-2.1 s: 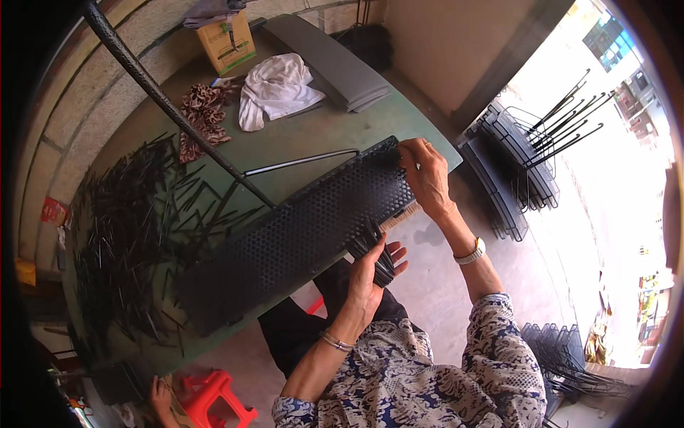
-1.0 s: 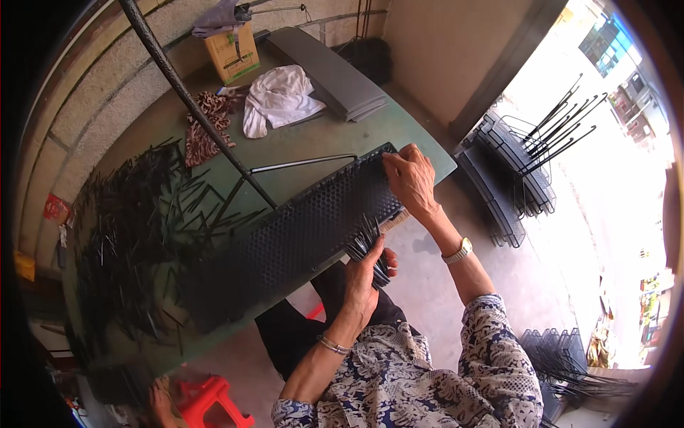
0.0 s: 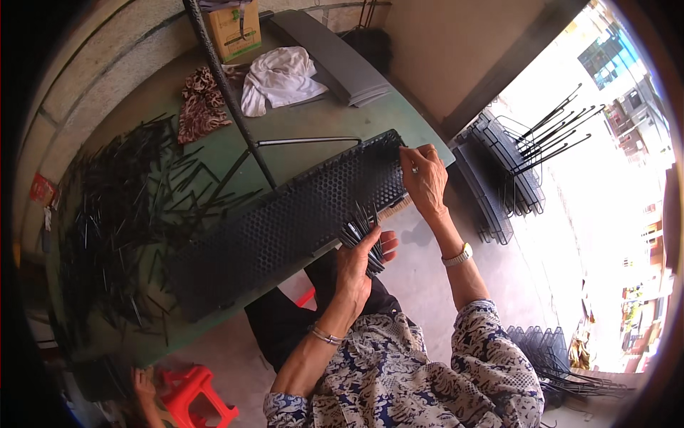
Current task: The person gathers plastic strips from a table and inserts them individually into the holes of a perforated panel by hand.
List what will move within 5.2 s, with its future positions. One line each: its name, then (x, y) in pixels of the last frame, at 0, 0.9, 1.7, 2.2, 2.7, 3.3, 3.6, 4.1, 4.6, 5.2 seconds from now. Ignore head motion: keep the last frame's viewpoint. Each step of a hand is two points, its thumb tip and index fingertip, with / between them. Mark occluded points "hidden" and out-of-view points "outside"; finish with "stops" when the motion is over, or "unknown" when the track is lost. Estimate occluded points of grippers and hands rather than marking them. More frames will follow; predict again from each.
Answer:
bundle of black plastic strips: (363, 240) (365, 243) (366, 243) (367, 244) (370, 244) (373, 242) (379, 242) (363, 246) (369, 245) (374, 242)
black plastic strip: hidden (383, 224) (411, 157) (404, 153) (404, 153) (408, 158) hidden hidden hidden hidden
black plastic strip: hidden hidden hidden hidden hidden hidden (398, 225) (417, 163) (409, 159) (410, 159)
left hand: (378, 228)/(377, 226) (384, 232)/(382, 226) (378, 230)/(379, 232) (382, 230)/(384, 232) (384, 229)/(388, 232) (391, 233)/(393, 236) (398, 235)/(398, 237) (374, 230)/(375, 228) (382, 230)/(384, 230) (392, 231)/(390, 228)
right hand: (404, 155)/(403, 149) (387, 213)/(383, 212) (418, 155)/(418, 153) (408, 154)/(408, 150) (410, 157)/(409, 150) (392, 212)/(388, 215) (400, 211)/(397, 213) (429, 161)/(430, 161) (414, 163)/(414, 160) (394, 212)/(386, 208)

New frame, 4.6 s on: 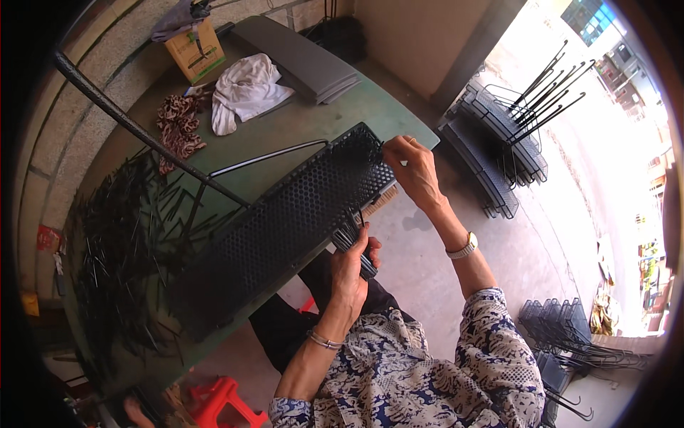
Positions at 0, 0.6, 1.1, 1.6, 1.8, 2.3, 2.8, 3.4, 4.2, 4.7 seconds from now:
black plastic strip: hidden hidden hidden (383, 227) (384, 225) (383, 226) (384, 227) (403, 151) (398, 152) (396, 152)
left hand: (364, 229)/(368, 228) (372, 231)/(371, 227) (382, 235)/(380, 230) (380, 235)/(381, 233) (380, 233)/(380, 231) (381, 233)/(381, 233) (381, 235)/(377, 234) (359, 232)/(361, 230) (362, 232)/(367, 229) (366, 233)/(371, 231)
right hand: (390, 153)/(390, 150) (371, 210)/(364, 207) (378, 210)/(373, 209) (382, 212)/(380, 214) (384, 210)/(381, 212) (386, 210)/(382, 212) (389, 213)/(383, 213) (414, 145)/(414, 141) (409, 142)/(408, 140) (405, 141)/(405, 139)

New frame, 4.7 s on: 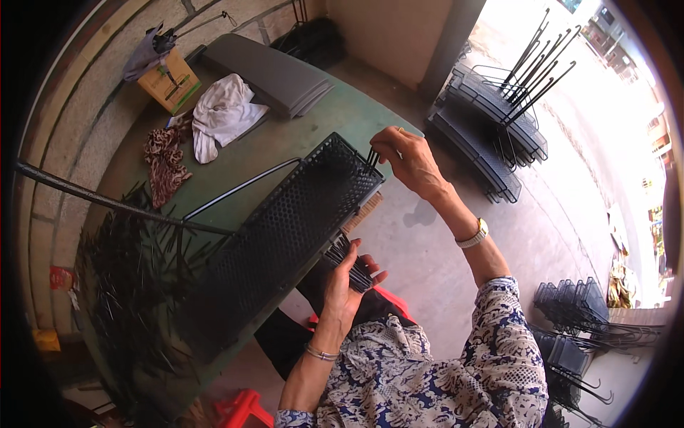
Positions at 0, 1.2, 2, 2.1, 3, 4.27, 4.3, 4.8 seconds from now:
right hand: (379, 147)/(378, 144) (375, 140)/(373, 139) (369, 153)/(368, 150) (370, 153)/(370, 150) (373, 147)/(369, 144) (377, 169)/(370, 166) (377, 169)/(371, 165) (375, 163)/(369, 155)

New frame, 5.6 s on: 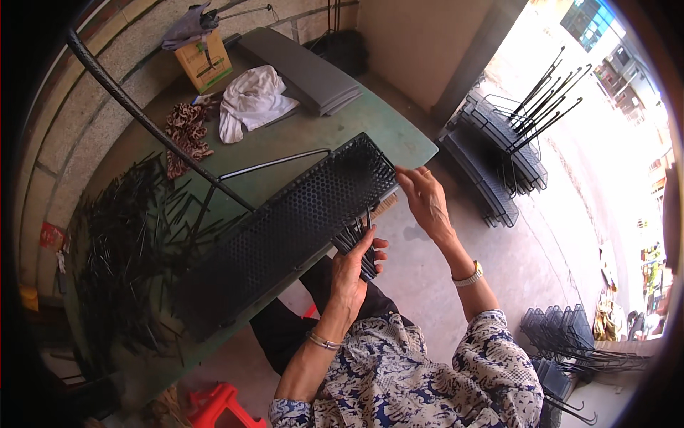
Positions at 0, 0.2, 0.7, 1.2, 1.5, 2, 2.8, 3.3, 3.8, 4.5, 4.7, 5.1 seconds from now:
black plastic strip: hidden hidden (381, 228) (395, 157) (394, 158) (393, 160) (392, 157) (388, 158) hidden hidden hidden hidden
black plastic strip: hidden hidden hidden hidden hidden hidden hidden hidden hidden hidden (378, 239) (398, 158)
left hand: (372, 232)/(373, 230) (378, 233)/(378, 229) (379, 233)/(380, 232) (358, 230)/(364, 227) (361, 230)/(366, 227) (359, 231)/(367, 231) (358, 234)/(365, 236) (361, 238)/(367, 239) (367, 233)/(373, 234) (370, 232)/(375, 231) (370, 231)/(375, 230) (354, 235)/(359, 236)
right hand: (398, 181)/(397, 173) (377, 214)/(372, 210) (385, 217)/(385, 218) (405, 153)/(407, 151) (404, 155)/(407, 155) (407, 152)/(409, 154) (402, 145)/(405, 149) (398, 146)/(400, 150) (387, 157)/(386, 155) (384, 182)/(387, 174) (381, 212)/(379, 210) (414, 149)/(413, 147)

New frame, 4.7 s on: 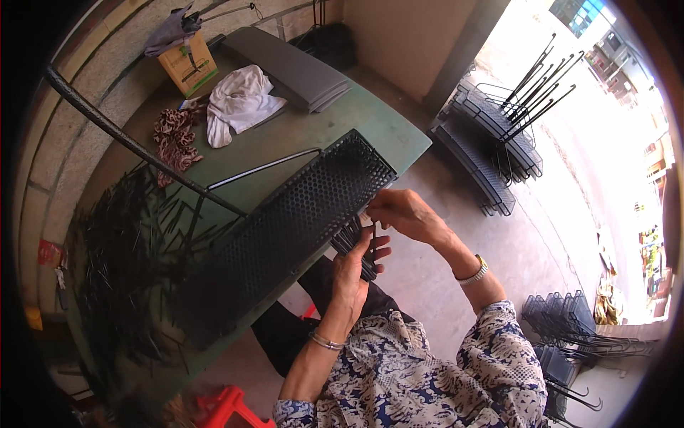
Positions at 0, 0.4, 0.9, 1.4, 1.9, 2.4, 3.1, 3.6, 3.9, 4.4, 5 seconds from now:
bundle of black plastic strips: (354, 244) (344, 250) (351, 245) (354, 247) (352, 248) (349, 246) (344, 246) (344, 245) (346, 243) (338, 241) (335, 246)
black plastic strip: (374, 238) (390, 154) (388, 161) (385, 157) hidden hidden hidden hidden hidden hidden hidden
black plastic strip: hidden hidden hidden hidden hidden (357, 223) (361, 176) (344, 165) (346, 162) (340, 151) (336, 146)
left hand: (365, 230)/(371, 228) (349, 235)/(355, 234) (359, 232)/(364, 233) (362, 234)/(369, 235) (360, 233)/(366, 234) (361, 232)/(367, 233) (348, 231)/(354, 228) (352, 234)/(357, 231) (352, 232)/(360, 231) (350, 232)/(355, 229) (344, 231)/(352, 232)
right hand: (375, 211)/(373, 209) (406, 144)/(405, 141) (400, 153)/(396, 148) (394, 152)/(391, 150) (398, 160)/(394, 161) (362, 215)/(358, 211) (367, 162)/(365, 160) (350, 148)/(350, 146) (351, 141)/(352, 141) (346, 135)/(344, 136) (340, 137)/(337, 136)

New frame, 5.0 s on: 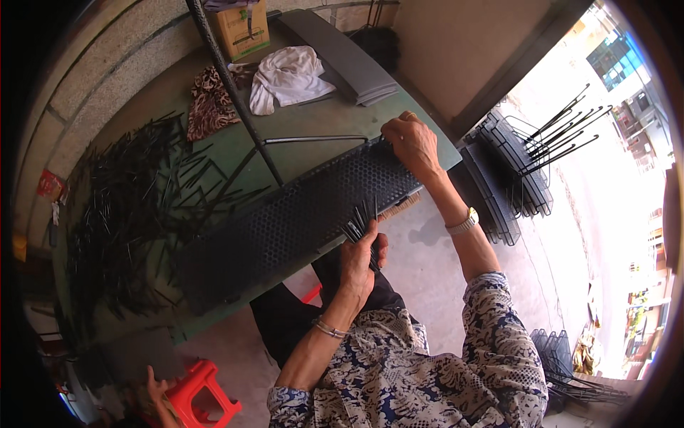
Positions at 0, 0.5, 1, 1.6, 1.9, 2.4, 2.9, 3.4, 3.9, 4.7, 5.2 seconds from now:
black plastic strip: hidden hidden hidden (383, 213) (394, 182) (397, 156) (398, 156) (398, 155) hidden hidden hidden
black plastic strip: hidden hidden hidden hidden hidden hidden hidden hidden hidden (394, 220) (407, 168)
left hand: (374, 220)/(380, 223) (374, 220)/(380, 221) (384, 221)/(385, 219) (389, 222)/(390, 220) (375, 218)/(379, 220) (376, 222)/(382, 223) stops
right hand: (388, 132)/(384, 130) (388, 144)/(383, 134) (378, 203)/(374, 203) (386, 196)/(380, 199) (408, 166)/(402, 163) (409, 146)/(404, 138) (410, 145)/(405, 139) (407, 150)/(403, 141) (388, 147)/(384, 137) (407, 196)/(404, 200) (417, 153)/(415, 149)

